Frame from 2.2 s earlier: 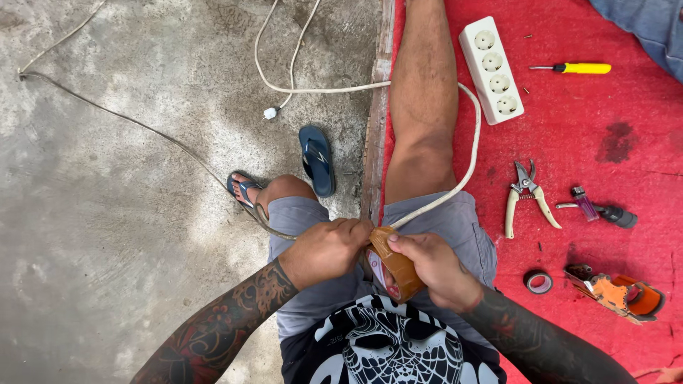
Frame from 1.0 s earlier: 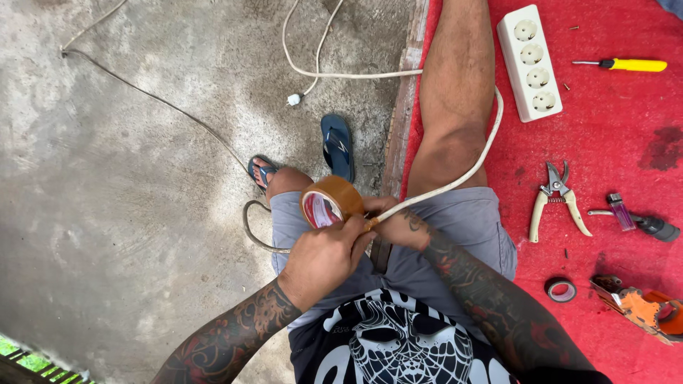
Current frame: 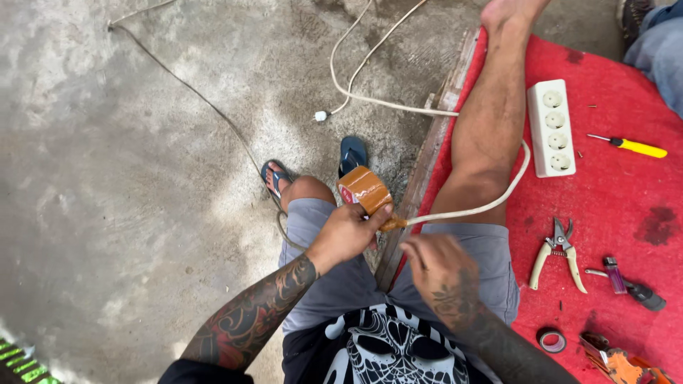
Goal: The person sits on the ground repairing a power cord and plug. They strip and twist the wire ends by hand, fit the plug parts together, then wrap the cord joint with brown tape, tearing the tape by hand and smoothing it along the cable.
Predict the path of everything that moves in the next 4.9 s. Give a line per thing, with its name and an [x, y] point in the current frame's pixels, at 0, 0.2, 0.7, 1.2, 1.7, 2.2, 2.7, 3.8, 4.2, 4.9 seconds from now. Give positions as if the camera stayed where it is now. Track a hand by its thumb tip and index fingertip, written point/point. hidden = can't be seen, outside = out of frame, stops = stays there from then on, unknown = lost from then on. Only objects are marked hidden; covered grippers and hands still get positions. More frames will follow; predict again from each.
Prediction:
brown packing tape roll: [364, 190] [370, 190] [378, 188] [386, 257] [411, 292] [400, 265] [412, 296] [387, 224] [393, 198] [378, 157]
long white power cord with plug: [393, 224] [396, 224] [400, 222] [407, 218] [415, 250] [405, 226] [403, 234] [405, 249] [417, 234] [409, 194]
left hand: [390, 209]/[386, 220] [393, 208]/[386, 227] [395, 222]/[391, 219] [373, 264]/[387, 251] [403, 221]/[407, 216] [426, 298]/[406, 288] [400, 262]/[432, 291] [410, 260]/[406, 250] [409, 235]/[404, 224] [401, 192]/[396, 171]
right hand: [401, 242]/[410, 226] [402, 232]/[403, 215] [418, 232]/[411, 220] [430, 232]/[417, 220] [437, 260]/[429, 237] [440, 236]/[423, 212] [429, 238]/[419, 220] [423, 261]/[423, 245] [431, 231]/[448, 249] [408, 205]/[419, 158]

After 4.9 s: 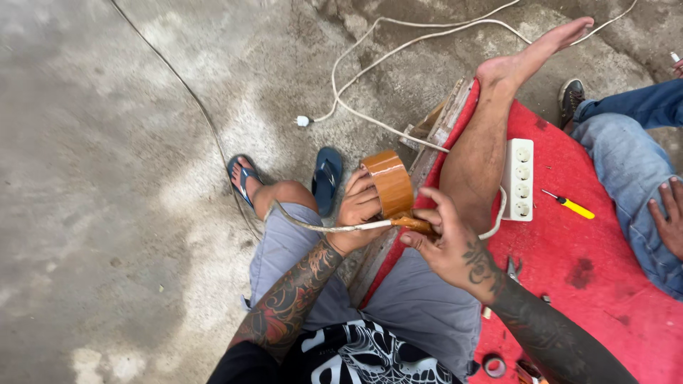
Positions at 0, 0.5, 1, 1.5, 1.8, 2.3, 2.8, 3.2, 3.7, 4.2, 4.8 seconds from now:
brown packing tape roll: [387, 183] [387, 195] [371, 226] [374, 245] [363, 273] [378, 291] [388, 294] [384, 263] [422, 194] [421, 200] [427, 204]
long white power cord with plug: [409, 223] [397, 233] [403, 251] [390, 243] [391, 250] [388, 247] [399, 253] [401, 263] [412, 241] [421, 247] [400, 229]
left hand: [402, 220]/[403, 200] [387, 230]/[386, 202] [376, 185]/[380, 202] [363, 200]/[384, 228] [369, 234]/[379, 262] [381, 261]/[384, 294] [399, 293]/[401, 314] [403, 283]/[401, 290] [419, 234]/[437, 217] [425, 240]/[434, 215] [394, 250]/[396, 227]
right hand: [408, 233]/[422, 191] [394, 174]/[376, 176] [381, 252]/[382, 232] [389, 259]/[392, 245] [398, 264]/[397, 247] [397, 255]/[401, 242] [408, 258]/[413, 248] [416, 263]/[413, 260] [426, 241]/[426, 259] [435, 167]/[424, 188] [453, 192]/[425, 185]

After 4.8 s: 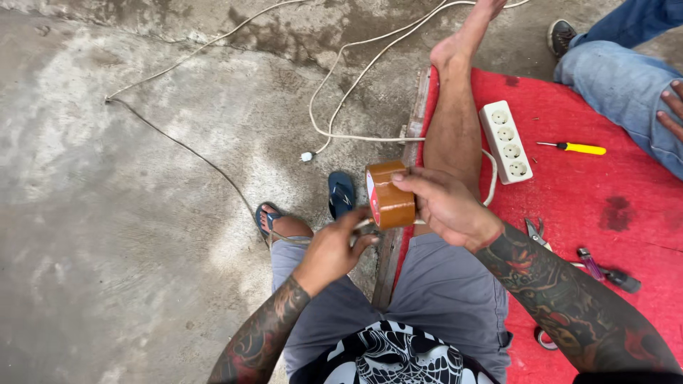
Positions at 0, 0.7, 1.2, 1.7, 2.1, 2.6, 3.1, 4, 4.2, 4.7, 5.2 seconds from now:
brown packing tape roll: [390, 194] [402, 284] [391, 268] [375, 226] [375, 224] [372, 231] [386, 248] [418, 261] [418, 298] [393, 285] [372, 231]
long white power cord with plug: [374, 223] [398, 246] [397, 258] [390, 260] [386, 257] [393, 260] [407, 272] [389, 254] [397, 270] [387, 258] [381, 264]
left hand: [374, 242]/[370, 222] [372, 261]/[388, 239] [390, 267]/[374, 271] [379, 269]/[369, 289] [367, 259]/[385, 271] [375, 269]/[381, 281] [394, 281]/[393, 296] [382, 271]/[389, 262] [382, 289]/[398, 267] [386, 266]/[373, 265] [372, 266]/[369, 281]
right hand: [404, 176]/[385, 179] [399, 249]/[383, 267] [392, 275]/[385, 270] [382, 264]/[385, 247] [381, 259]/[378, 239] [384, 257]/[374, 243] [441, 264]/[434, 256] [435, 250]/[426, 245] [428, 241]/[409, 283] [390, 270]/[382, 284] [375, 263]/[372, 249]

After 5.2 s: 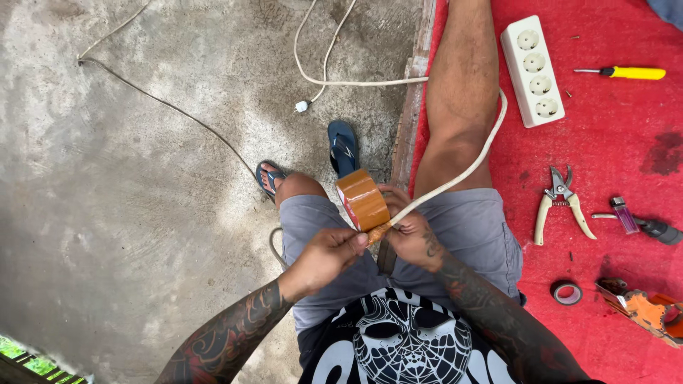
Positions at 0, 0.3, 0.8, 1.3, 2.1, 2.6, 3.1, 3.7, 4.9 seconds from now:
brown packing tape roll: [363, 201] [360, 195] [383, 193] [411, 230] [440, 216] [536, 226] [546, 250] [546, 250] hidden
long white power cord with plug: [377, 233] [371, 225] [387, 229] [376, 219] [344, 208] [359, 198] [371, 165] [369, 143] [353, 159]
left hand: [366, 236]/[365, 251] [357, 228]/[353, 241] [376, 242]/[374, 243] [371, 237]/[370, 225] [347, 223]/[340, 219] [350, 209]/[363, 193] [373, 178]/[368, 169] [351, 179]/[352, 159] [231, 246]/[198, 241]
right hand: [370, 232]/[365, 218] [364, 227]/[363, 213] [398, 153]/[411, 180] [415, 170]/[398, 213] [476, 201]/[458, 205] [541, 233]/[531, 231] outside outside [356, 153]/[358, 146]

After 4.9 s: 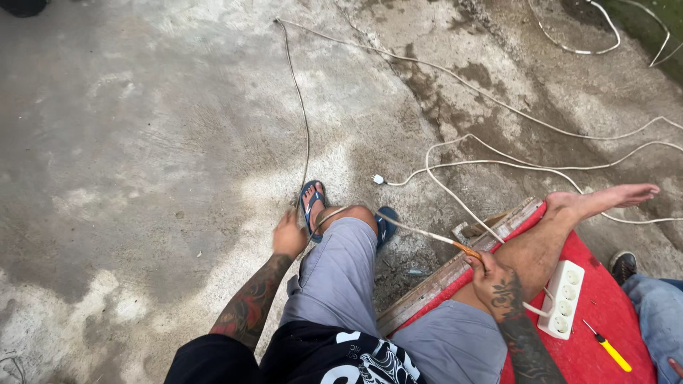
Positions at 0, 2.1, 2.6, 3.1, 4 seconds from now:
long white power cord with plug: [465, 250] [340, 55] [410, 148] [402, 89] [516, 152]
left hand: [317, 217]/[299, 191] [218, 90]/[217, 92] [341, 216]/[351, 192] [330, 111]/[330, 126] [420, 214]/[430, 174]
right hand: [465, 248]/[466, 245] [499, 91]/[554, 51] [459, 120]/[459, 105] unknown

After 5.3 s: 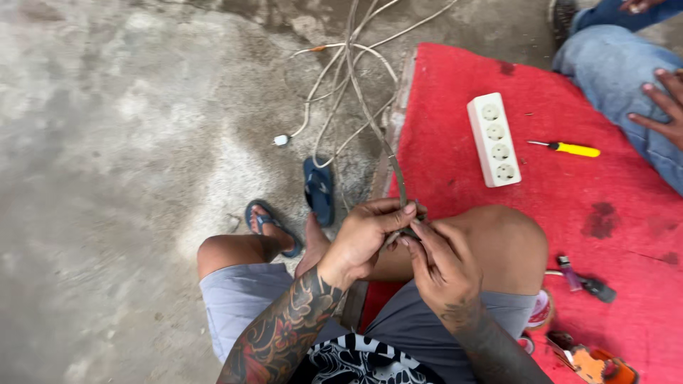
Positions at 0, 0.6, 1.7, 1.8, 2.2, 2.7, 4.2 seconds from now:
long white power cord with plug: [403, 219] [444, 244] [359, 325] [360, 320] [365, 318] [392, 310] [373, 144]
left hand: [409, 209]/[418, 214] [430, 257]/[438, 247] [366, 330]/[334, 279] [365, 325]/[332, 285] [363, 329]/[354, 298] [375, 318]/[382, 286] [359, 168]/[361, 160]
right hand: [412, 246]/[421, 230] [451, 257]/[458, 253] [379, 354]/[391, 302] [368, 366]/[374, 303] [370, 342]/[371, 299] [398, 313]/[395, 294] [533, 379]/[559, 370]

